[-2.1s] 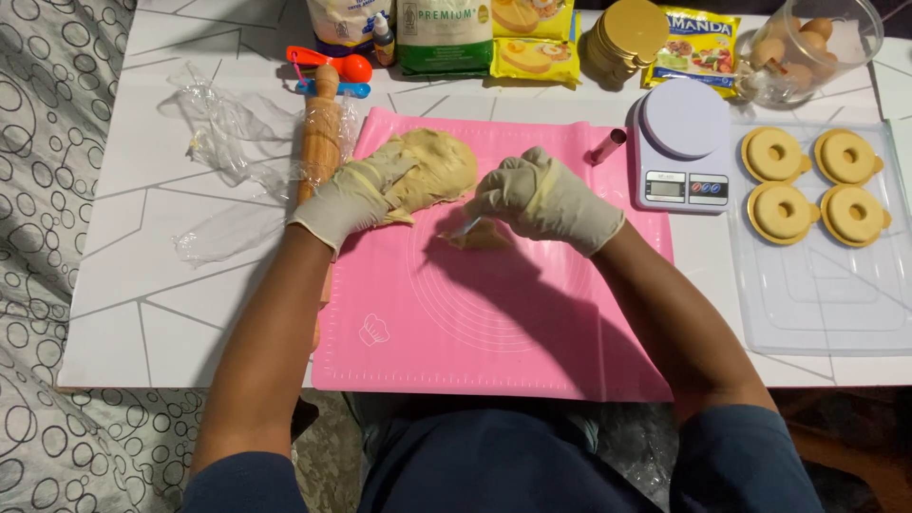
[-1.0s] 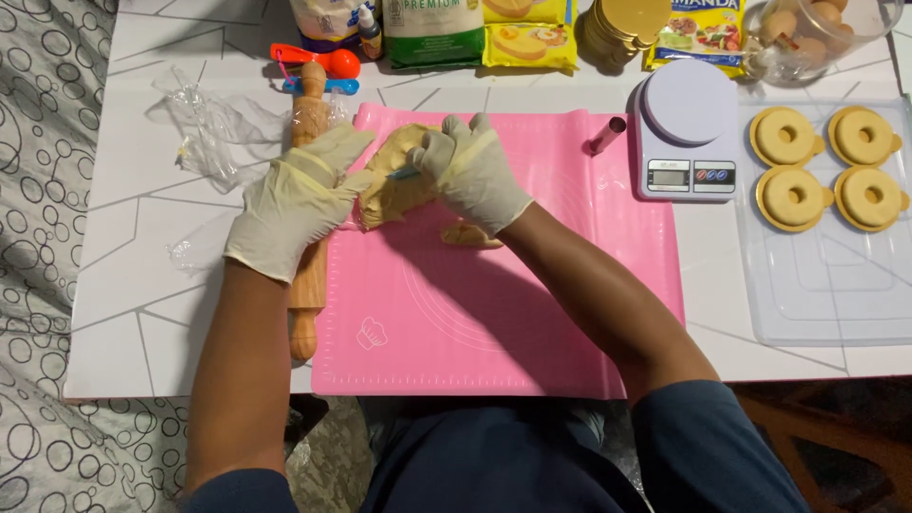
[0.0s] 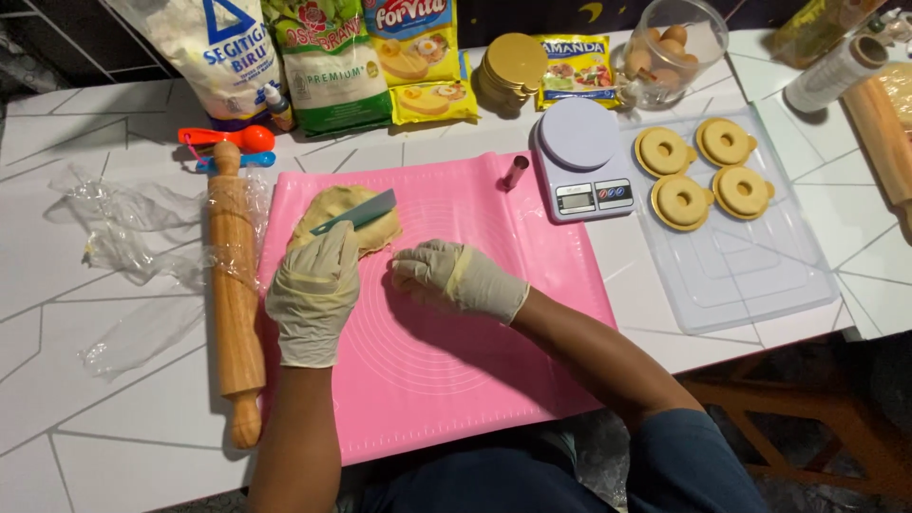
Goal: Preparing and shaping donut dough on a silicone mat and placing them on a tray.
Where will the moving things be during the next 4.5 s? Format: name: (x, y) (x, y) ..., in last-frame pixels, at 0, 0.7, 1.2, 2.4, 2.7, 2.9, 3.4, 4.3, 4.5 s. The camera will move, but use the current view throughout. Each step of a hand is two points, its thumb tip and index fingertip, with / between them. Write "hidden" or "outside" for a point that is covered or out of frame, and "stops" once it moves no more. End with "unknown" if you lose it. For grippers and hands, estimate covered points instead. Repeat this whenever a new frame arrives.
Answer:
small dough portion: (403, 275) (392, 274) (410, 268) (607, 173) (601, 179) (596, 178) (593, 169) (600, 130) (597, 125)
left hand: (345, 248)/(347, 224) (389, 242)/(365, 237) (375, 244)/(362, 239) (365, 266)/(366, 255) (364, 265)/(366, 255) (366, 265)/(367, 253) (364, 269)/(364, 256) (353, 267)/(349, 255) (358, 269)/(351, 245)
right hand: (411, 288)/(388, 268) (382, 272)/(372, 267) (414, 277)/(400, 257) (605, 177)/(614, 148) (597, 181)/(602, 154) (595, 182)/(596, 156) (590, 173)/(595, 144) (597, 137)/(598, 104) (590, 128)/(593, 98)

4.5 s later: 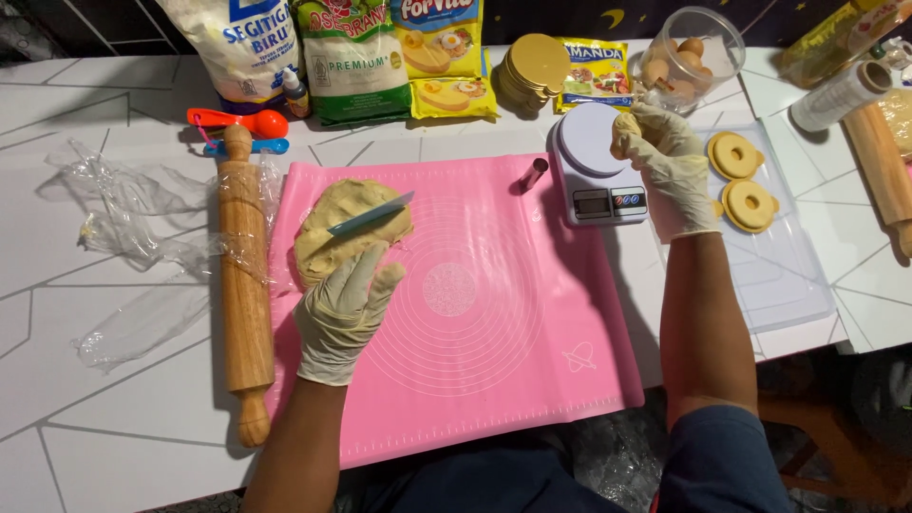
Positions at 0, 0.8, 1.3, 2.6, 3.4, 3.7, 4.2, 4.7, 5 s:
blue plastic dough scraper: (372, 215) (372, 215) (372, 215) (366, 226) (369, 229) (371, 235) (369, 245) stops
small dough portion: (624, 134) (607, 130) (602, 136) stops
left hand: (385, 269)/(379, 243) (403, 271)/(388, 249) (406, 270)/(398, 250) (337, 249)/(334, 238) stops
right hand: (619, 136)/(623, 107) (600, 139)/(610, 114) (562, 155)/(555, 153) (395, 216)/(383, 209) (405, 212)/(387, 209) (399, 215)/(386, 212) (401, 222)/(381, 225) (394, 226)/(374, 229) (402, 228)/(382, 229)

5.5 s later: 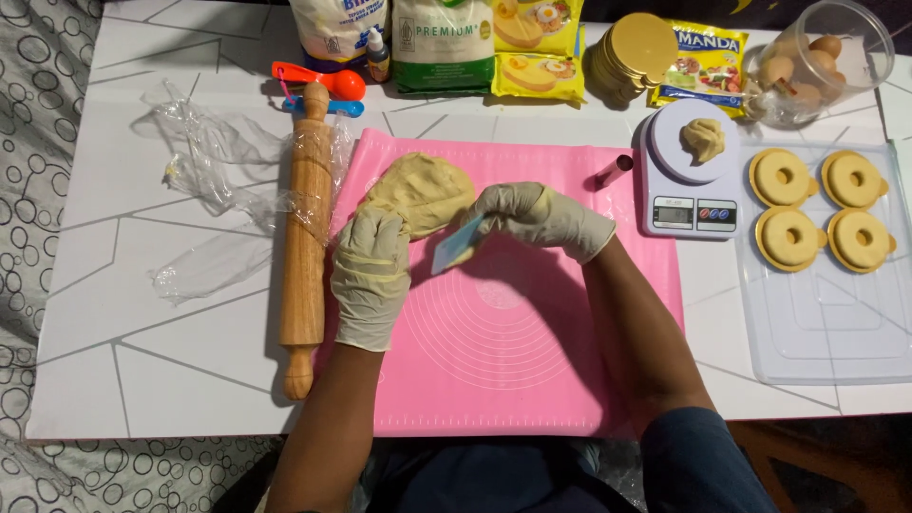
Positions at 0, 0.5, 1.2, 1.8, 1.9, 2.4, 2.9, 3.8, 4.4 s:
blue plastic dough scraper: (456, 244) (438, 231) (386, 210) (409, 215) (411, 217) (414, 219) (419, 233) (441, 224) (469, 246)
thin strip of dough: (467, 252) (447, 253) (612, 187) (734, 138) (727, 138) hidden hidden hidden hidden
left hand: (403, 230)/(401, 213) (419, 232)/(405, 248) (345, 225)/(339, 221) (374, 218)/(383, 218) (376, 219)/(384, 219) (381, 223)/(388, 219) (419, 235)/(414, 227) (408, 226)/(407, 216) (415, 223)/(405, 209)
right hand: (485, 218)/(469, 221) (460, 220)/(449, 194) (438, 251)/(439, 238) (727, 144)/(732, 133) (712, 145)/(719, 138) (699, 93)/(683, 80) (438, 231)/(421, 221) (464, 202)/(458, 205) (478, 224)/(474, 227)

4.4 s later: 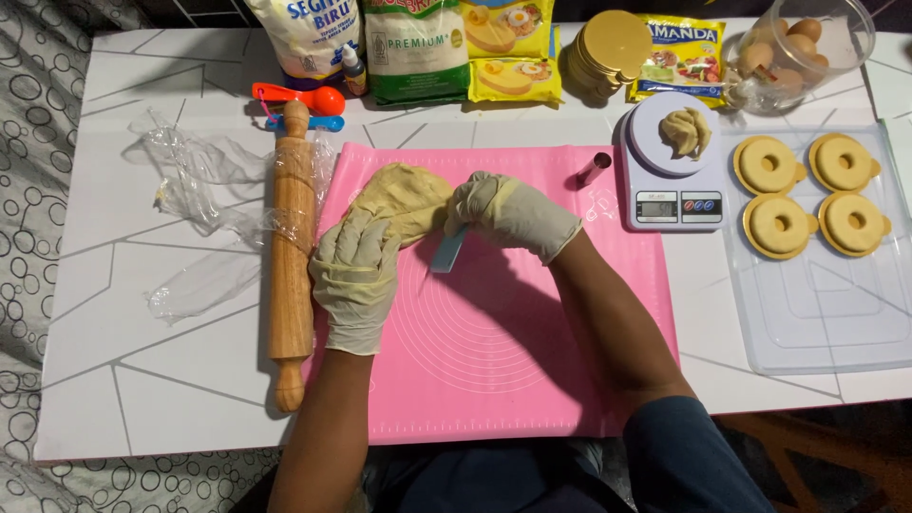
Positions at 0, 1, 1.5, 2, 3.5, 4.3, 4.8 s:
blue plastic dough scraper: (449, 249) (371, 206) (381, 206) (382, 208) (366, 205) stops
small dough portion: (684, 133) (684, 133) (684, 133) (684, 133) (684, 133) (670, 129) (710, 129)
left hand: (395, 229)/(384, 217) (369, 236)/(358, 228) (373, 223)/(332, 209) (378, 223)/(323, 197) (447, 223)/(446, 201) stops
right hand: (457, 227)/(454, 231) (396, 230)/(409, 225) (602, 121)/(607, 110) (709, 107)/(710, 129) (440, 283)/(437, 274) (651, 130)/(679, 94) (704, 116)/(702, 105)

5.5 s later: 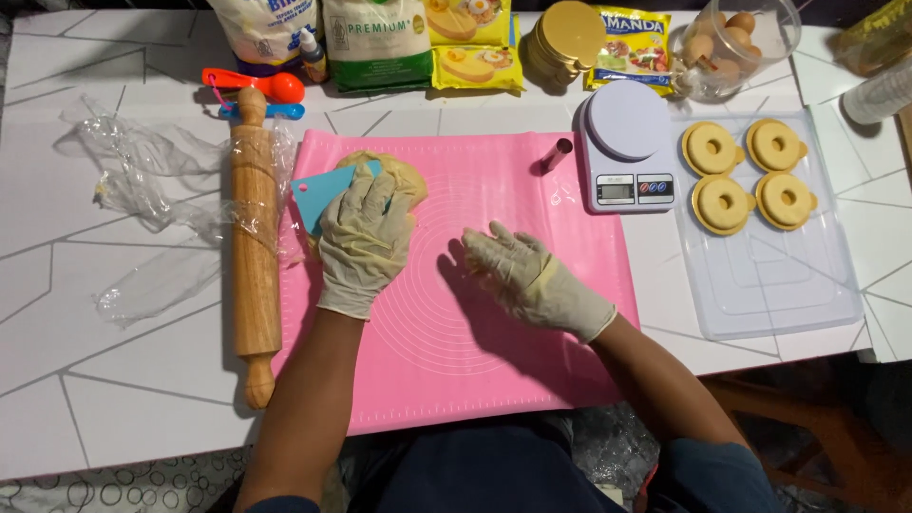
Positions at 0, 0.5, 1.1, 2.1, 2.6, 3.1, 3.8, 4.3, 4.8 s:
left hand: (414, 210)/(411, 193) (417, 206)/(412, 189) (420, 202)/(417, 184) (415, 199)/(414, 191) (417, 205)/(416, 189) (418, 274)/(421, 254) stops
right hand: (481, 281)/(461, 235) (499, 264)/(478, 234) (481, 270)/(466, 253) (461, 304)/(445, 266) (454, 319)/(444, 268) (449, 326)/(449, 278) (463, 267)/(454, 256) (492, 268)/(465, 249) (491, 285)/(477, 251)

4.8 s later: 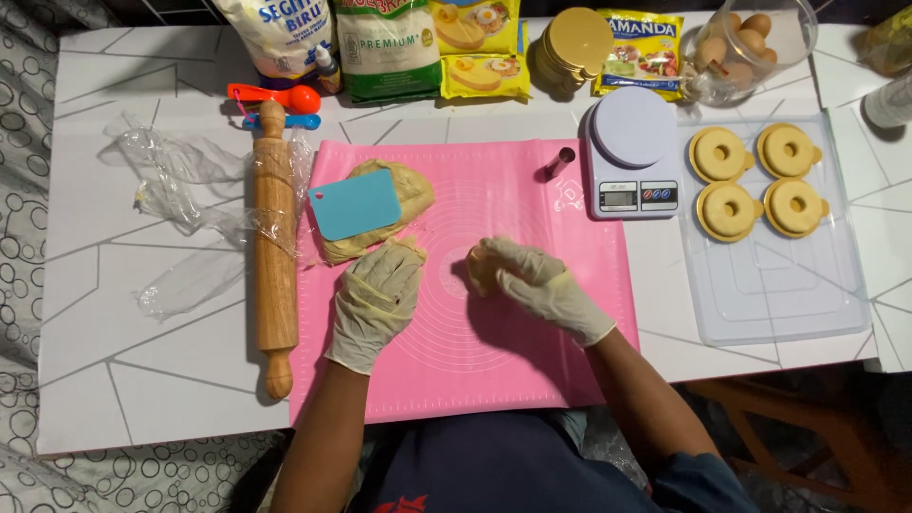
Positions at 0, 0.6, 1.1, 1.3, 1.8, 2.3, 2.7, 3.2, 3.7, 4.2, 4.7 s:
small dough portion: (482, 268) (481, 264) (476, 274) (484, 273) (467, 278) (479, 271) (478, 273) (482, 265) (479, 281) (505, 257) hidden
right hand: (494, 285)/(481, 253) (473, 274)/(468, 244) (468, 298)/(467, 282) (473, 295)/(467, 283) (463, 296)/(457, 287) (464, 271)/(467, 286) (461, 299)/(458, 275) (476, 294)/(464, 266) (487, 302)/(478, 283) (495, 266)/(492, 258) (462, 298)/(457, 261)

